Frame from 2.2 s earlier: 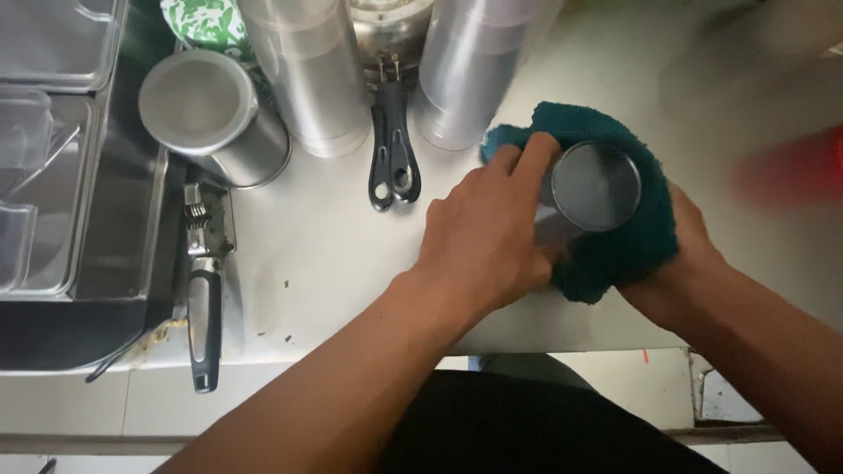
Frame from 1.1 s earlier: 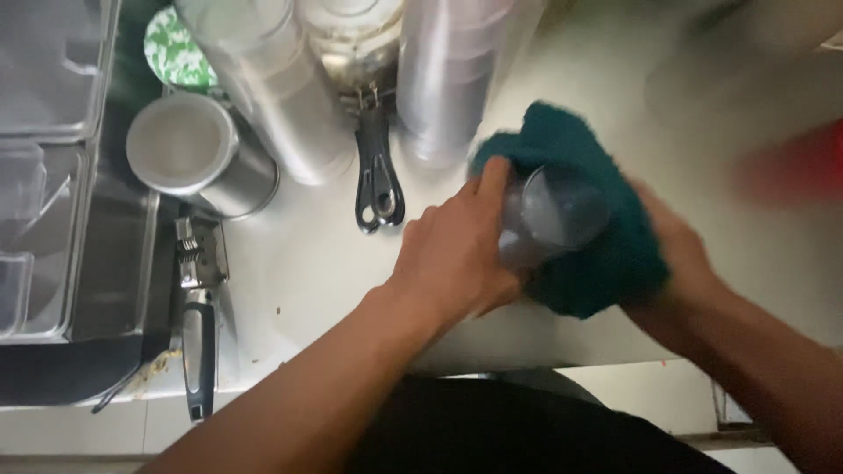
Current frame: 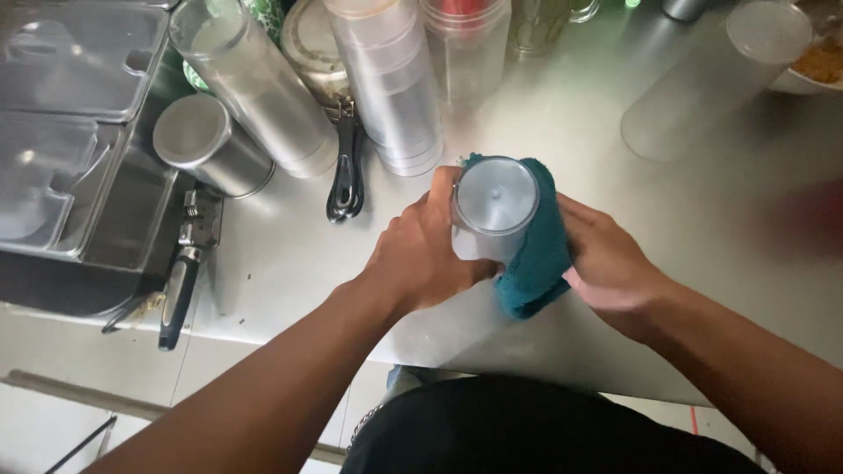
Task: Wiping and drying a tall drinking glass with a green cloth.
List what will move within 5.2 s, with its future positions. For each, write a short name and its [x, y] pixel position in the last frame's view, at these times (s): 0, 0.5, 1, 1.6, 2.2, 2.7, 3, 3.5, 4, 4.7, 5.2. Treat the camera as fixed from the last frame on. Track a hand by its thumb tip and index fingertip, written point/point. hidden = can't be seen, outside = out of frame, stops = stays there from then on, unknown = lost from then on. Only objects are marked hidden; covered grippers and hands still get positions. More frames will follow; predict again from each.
tall clear drinking glass: [493, 211] [489, 208] [513, 201] [511, 166] [489, 213] [498, 220] [490, 211] [492, 232] [506, 233] [545, 222] [547, 249]
dark green cloth: [535, 244] [543, 238] [562, 210] [577, 240] [569, 217] [565, 285] [575, 221] [556, 297] [575, 279] [594, 241] [611, 250]
left hand: [499, 271]/[460, 171] [520, 265]/[471, 170] [541, 252]/[508, 157] [529, 205]/[484, 137] [454, 181]/[457, 247] [467, 244]/[463, 199] [448, 179]/[430, 258] [449, 272]/[453, 211] [464, 259]/[475, 202] [558, 281]/[502, 202] [555, 253]/[512, 229]
right hand: [532, 220]/[527, 181] [553, 198]/[525, 192] [572, 174]/[532, 169] [621, 150]/[543, 168] [573, 170]/[578, 150] [589, 191]/[544, 201] [601, 164]/[593, 164] [600, 196]/[559, 207] [608, 191]/[569, 207] [630, 172]/[579, 191] [584, 218]/[571, 209]

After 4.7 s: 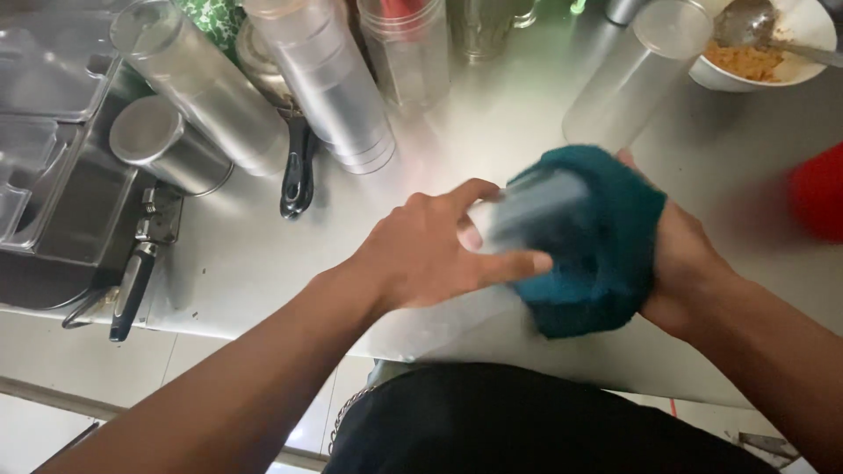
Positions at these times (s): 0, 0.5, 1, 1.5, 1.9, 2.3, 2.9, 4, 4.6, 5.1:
tall clear drinking glass: [533, 221] [533, 248] [513, 250] [474, 220] [469, 259] [476, 244] [465, 203] [518, 233] [495, 199] [477, 222]
dark green cloth: [586, 244] [604, 253] [577, 260] [548, 283] [535, 267] [533, 282] [527, 276] [574, 257] [556, 259] [547, 259]
left hand: [538, 279]/[492, 201] [527, 247]/[500, 228] [511, 280]/[489, 240] [448, 275]/[438, 201] [411, 218]/[432, 281] [404, 270]/[444, 229] [413, 243]/[411, 115] [457, 201]/[456, 225] [469, 208]/[425, 176] [429, 191]/[417, 215]
right hand: [621, 172]/[573, 192] [575, 219]/[564, 210] [558, 218]/[541, 211] [514, 233]/[510, 254] [522, 240]/[523, 240] [513, 237]/[512, 254] [500, 222]/[499, 235] [581, 212]/[573, 228] [524, 216]/[515, 237] [538, 236]/[521, 219]

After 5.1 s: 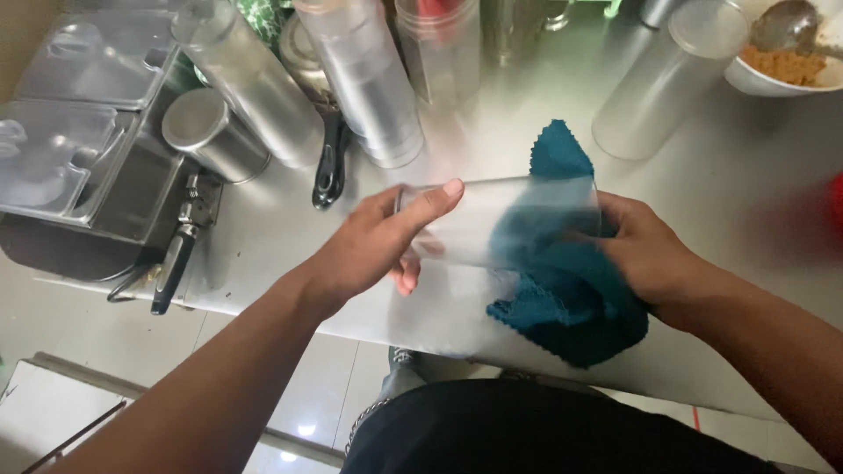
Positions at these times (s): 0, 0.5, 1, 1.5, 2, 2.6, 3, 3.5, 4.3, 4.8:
tall clear drinking glass: [501, 224] [493, 219] [477, 183] [468, 188] [502, 205] [556, 227] [558, 208] [535, 223] [455, 224] [487, 233]
dark green cloth: [569, 263] [556, 235] [526, 261] [530, 220] [561, 242] [612, 221] [596, 281] [586, 257] [514, 216] [533, 239]
left hand: [456, 190]/[441, 214] [417, 175]/[434, 207] [398, 211]/[422, 139] [372, 113]/[413, 159] [384, 111]/[443, 162] [480, 176]/[477, 270] [519, 208]/[481, 158] [465, 181]/[454, 241] [397, 160]/[425, 231] [430, 165]/[442, 207]
right hand: [561, 240]/[544, 223] [571, 208]/[565, 205] [493, 215]/[497, 228] [524, 207]/[522, 174] [586, 215]/[580, 205] [615, 216]/[612, 188] [583, 223]/[573, 238] [587, 219]/[574, 212] [514, 213]/[517, 180] [550, 218]/[546, 217]

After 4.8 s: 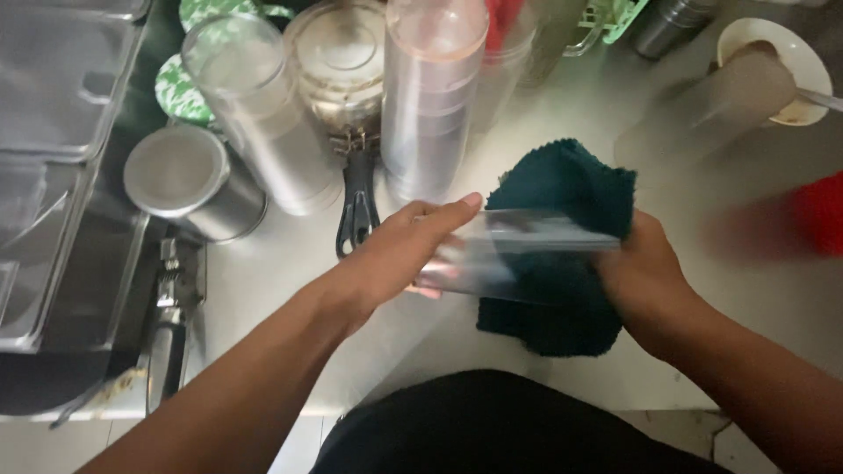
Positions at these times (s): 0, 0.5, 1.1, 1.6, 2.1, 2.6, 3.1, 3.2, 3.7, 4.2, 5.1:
tall clear drinking glass: [516, 254] [583, 255] [587, 297] [594, 292] [585, 293] [634, 256] [625, 317] [628, 322] [648, 289] [641, 286] [617, 264]
dark green cloth: [556, 250] [612, 304] [606, 304] [613, 337] [618, 281] [646, 336] [659, 302] [657, 317] [638, 376] [683, 290] [633, 348]
left hand: [466, 199]/[451, 230] [556, 226]/[522, 229] [527, 223]/[507, 285] [564, 251]/[530, 220] [534, 213]/[534, 306] [611, 201]/[563, 193] [578, 231]/[558, 312] [578, 228]/[555, 309] [650, 231]/[593, 233] [613, 206]/[572, 295] [627, 210]/[603, 218]
right hand: [574, 230]/[562, 227] [604, 255]/[586, 262] [730, 289]/[723, 291] [774, 319]/[768, 313] [645, 265]/[641, 271] [651, 278]/[644, 287] [700, 317]/[691, 294] [694, 326]/[692, 312] [666, 327]/[641, 338] [708, 292]/[701, 295] [675, 324]/[674, 300]

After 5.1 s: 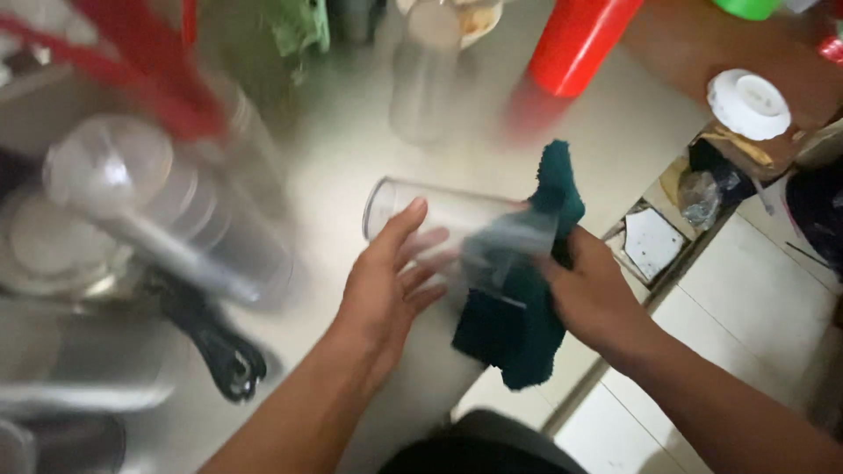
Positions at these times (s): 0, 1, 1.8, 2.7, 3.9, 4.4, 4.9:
tall clear drinking glass: [461, 230] [484, 225] [466, 246] [477, 262] outside outside outside
dark green cloth: [520, 283] [510, 297] [536, 225] [524, 241] [497, 251] [488, 274] [482, 284]
left hand: [424, 194]/[429, 200] [449, 205]/[444, 208] [431, 194]/[434, 226] [509, 238]/[484, 181] [155, 212]/outside unknown
right hand: [531, 244]/[520, 225] [525, 245]/[503, 250] [561, 249]/[538, 219] [552, 176]/[492, 209] [510, 200]/[491, 205] [488, 225]/[478, 230] [476, 239]/[479, 243]

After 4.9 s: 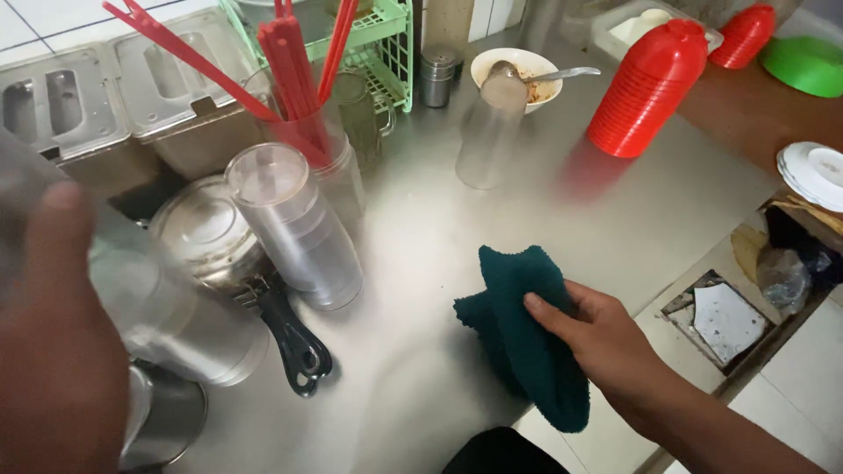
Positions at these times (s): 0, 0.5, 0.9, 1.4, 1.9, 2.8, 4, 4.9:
tall clear drinking glass: [53, 230] [126, 288] stops
dark green cloth: [529, 332] [524, 330] [527, 320] [566, 307] [562, 308] [564, 298] [567, 319] [567, 349]
tall frosted drinking glass: [493, 132] [493, 132] [493, 132] [493, 132] [490, 149] [502, 263] [504, 301] [526, 265]
left hand: [147, 396]/[14, 406] [215, 316]/[82, 295] [395, 275]/[345, 207] [495, 153]/[476, 72] [499, 144]/[466, 96] [461, 220]/[443, 254] [480, 258]/[467, 334] [551, 318]/[512, 250]
right hand: [526, 288]/[527, 293] [522, 285]/[514, 294] [528, 274]/[517, 281] [593, 248]/[565, 263] [602, 253]/[565, 263] [569, 235]/[548, 274] [573, 260]/[555, 305] [606, 268]/[565, 282]

